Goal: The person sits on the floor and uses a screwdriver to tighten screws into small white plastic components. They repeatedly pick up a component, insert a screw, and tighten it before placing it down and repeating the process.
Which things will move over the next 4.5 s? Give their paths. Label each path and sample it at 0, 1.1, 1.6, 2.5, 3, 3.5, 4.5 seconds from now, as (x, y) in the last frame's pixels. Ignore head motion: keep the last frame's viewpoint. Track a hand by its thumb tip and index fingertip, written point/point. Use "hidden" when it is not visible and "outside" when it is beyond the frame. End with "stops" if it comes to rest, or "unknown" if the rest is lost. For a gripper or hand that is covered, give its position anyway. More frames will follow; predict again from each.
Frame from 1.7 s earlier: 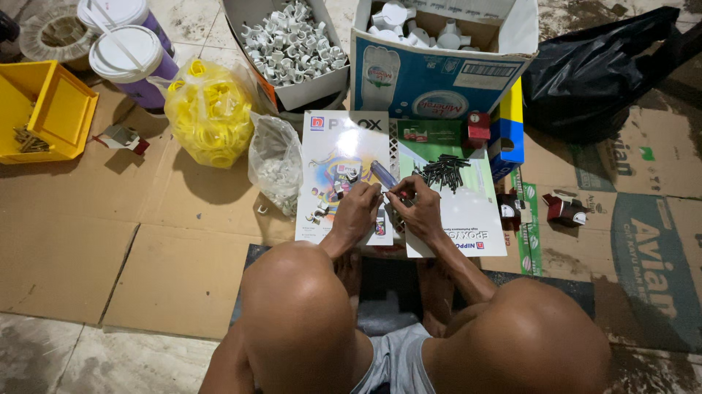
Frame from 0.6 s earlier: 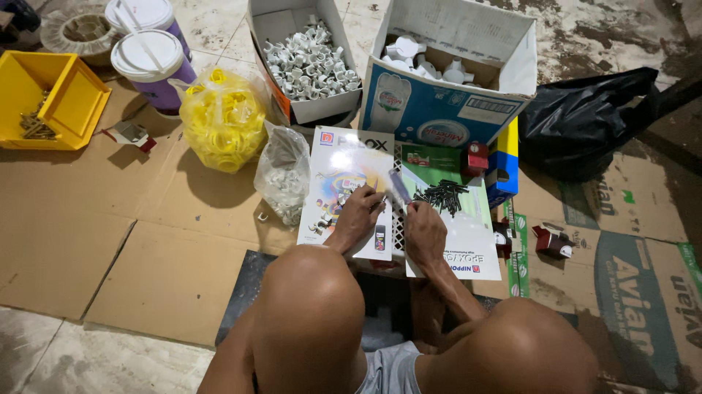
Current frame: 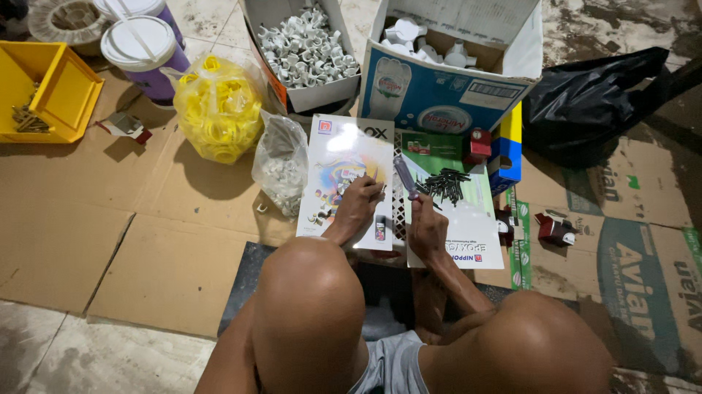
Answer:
small white plastic clip: (382, 190) (380, 192) (381, 191) (382, 190) (370, 181) (373, 177) (374, 186)
left hand: (384, 194)/(383, 192) (381, 195)/(380, 193) (381, 193)/(383, 194) (383, 192)/(386, 183) (376, 187)/(374, 171) (377, 184)/(378, 168) (373, 195)/(377, 188)
right hand: (416, 203)/(413, 202) (410, 202)/(408, 214) (413, 207)/(407, 208) (411, 196)/(413, 202) (424, 206)/(429, 197) (432, 202)/(436, 195) (425, 196)/(425, 194)

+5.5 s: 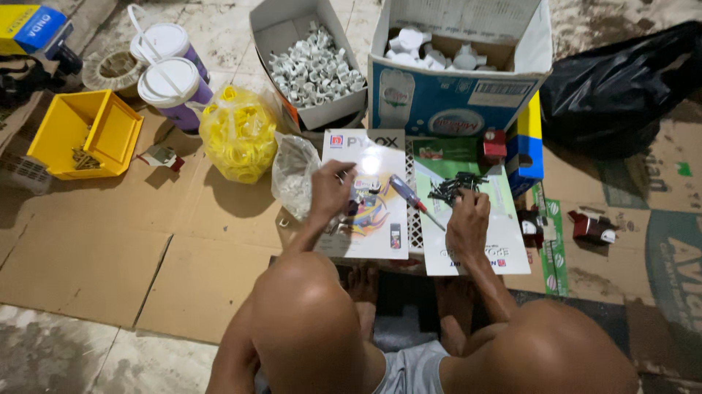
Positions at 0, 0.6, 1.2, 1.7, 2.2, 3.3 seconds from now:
small white plastic clip: hidden hidden (390, 196) (399, 206) stops
black screw: hidden hidden (449, 202) (405, 203) (398, 202) hidden
left hand: (355, 173)/(355, 166) (376, 194)/(375, 188) (390, 225)/(399, 205) (398, 210)/(398, 205) stops
right hand: (462, 197)/(460, 192) (456, 200)/(455, 188) (452, 198)/(454, 193) (405, 202)/(406, 199) (402, 201)/(402, 198) (428, 216)/(435, 222)

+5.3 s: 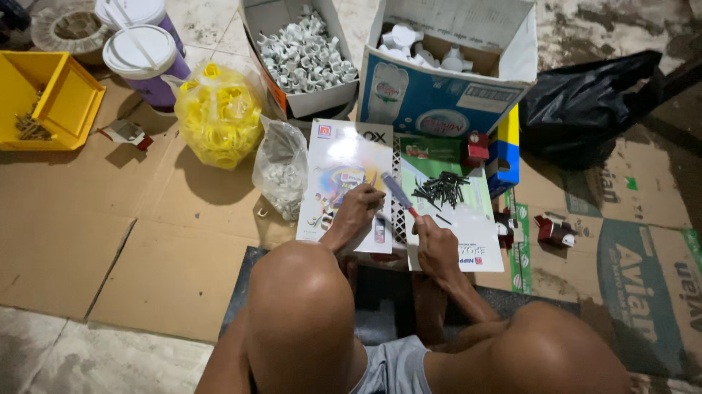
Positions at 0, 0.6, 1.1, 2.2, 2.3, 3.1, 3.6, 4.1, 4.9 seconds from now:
small white plastic clip: (381, 200) hidden hidden (380, 192) (379, 192) (369, 188) hidden hidden hidden
small white plastic clip: hidden hidden hidden hidden hidden hidden hidden (355, 173) (374, 190)
left hand: (380, 195)/(385, 195) (377, 197)/(383, 199) (376, 196)/(383, 198) (377, 196)/(382, 198) (375, 196)/(381, 195) (374, 192)/(373, 181) (317, 92)/(309, 76) (356, 181)/(360, 167) (381, 191)/(386, 183)
right hand: (424, 214)/(419, 224) (419, 214)/(417, 230) (427, 211)/(421, 225) (423, 209)/(420, 226) (419, 209)/(419, 230) (438, 201)/(440, 191) (434, 200)/(438, 194) (439, 201)/(443, 192) (444, 200)/(448, 195)

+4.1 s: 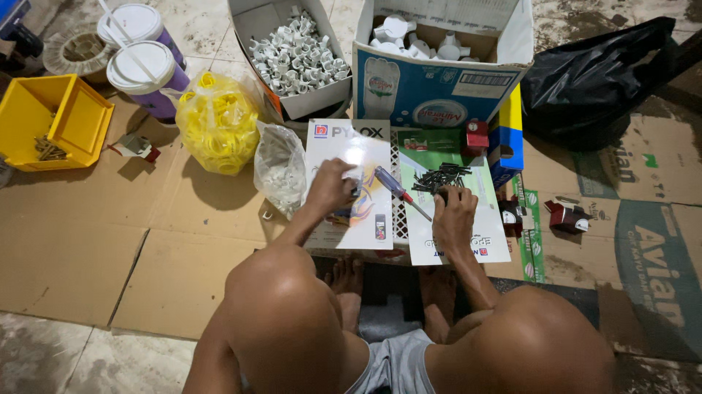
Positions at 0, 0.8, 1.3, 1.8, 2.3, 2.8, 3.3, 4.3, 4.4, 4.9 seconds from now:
small white plastic clip: (353, 175) (372, 191) (377, 192) (381, 193) (385, 194) (381, 197) (377, 196) (381, 198) hidden hidden
black screw: hidden hidden (446, 200) (455, 192) (392, 190) (379, 191) (377, 191) hidden hidden hidden
left hand: (354, 183)/(357, 168) (380, 191)/(384, 183) (378, 202)/(380, 197) (368, 203)/(368, 191) (383, 201)/(378, 193) (380, 200)/(379, 193) stops
right hand: (438, 198)/(442, 189) (443, 197)/(446, 192) (448, 207)/(450, 199) (451, 197)/(452, 192) (393, 192)/(394, 188) (383, 190)/(381, 185) (381, 194)/(379, 193) (412, 216)/(413, 222) (419, 212)/(415, 215) (412, 218)/(412, 224)

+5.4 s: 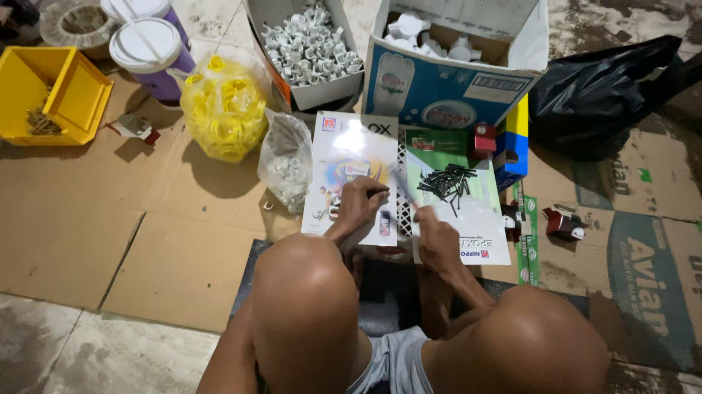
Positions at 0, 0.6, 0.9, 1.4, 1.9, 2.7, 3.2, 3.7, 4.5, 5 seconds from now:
right hand: (425, 211)/(420, 218) (418, 212)/(412, 227) (417, 215)/(417, 226) (419, 219)/(415, 222) (425, 201)/(424, 215) (453, 204)/(459, 205) (456, 210)/(461, 210) (458, 209)/(456, 201) (397, 207)/(413, 202) (406, 210)/(412, 214)

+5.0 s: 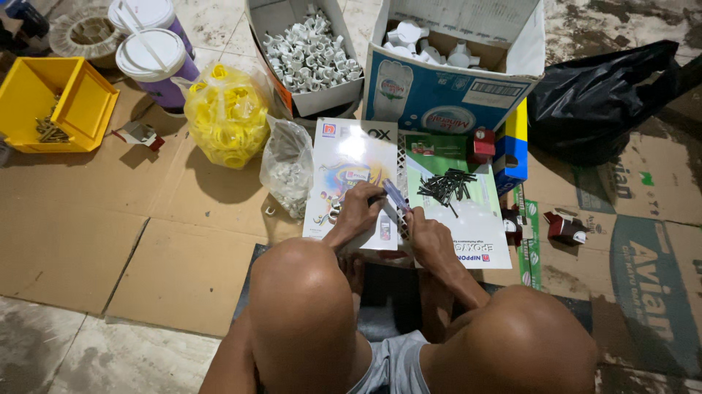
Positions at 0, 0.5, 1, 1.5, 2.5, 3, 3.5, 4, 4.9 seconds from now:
screwdriver with blue and red handle: (403, 205) (411, 193) (411, 193) (415, 196) (418, 196) (434, 198) (417, 189) stops
black screw: hidden hidden hidden hidden hidden hidden (430, 198) (395, 195) (393, 192)
left hand: (384, 201)/(386, 195) (385, 202)/(387, 195) (384, 199)/(385, 192) (381, 190)/(385, 175) (319, 76)/(315, 51) (347, 208)/(343, 197) (382, 195)/(388, 187) stops
right hand: (408, 216)/(414, 219) (415, 211)/(413, 213) (417, 204)/(416, 214) (420, 202)/(424, 214) (418, 206)/(424, 210) (436, 206)/(430, 199) (440, 199)/(437, 198) (399, 194)/(400, 191) (397, 191)/(396, 190)

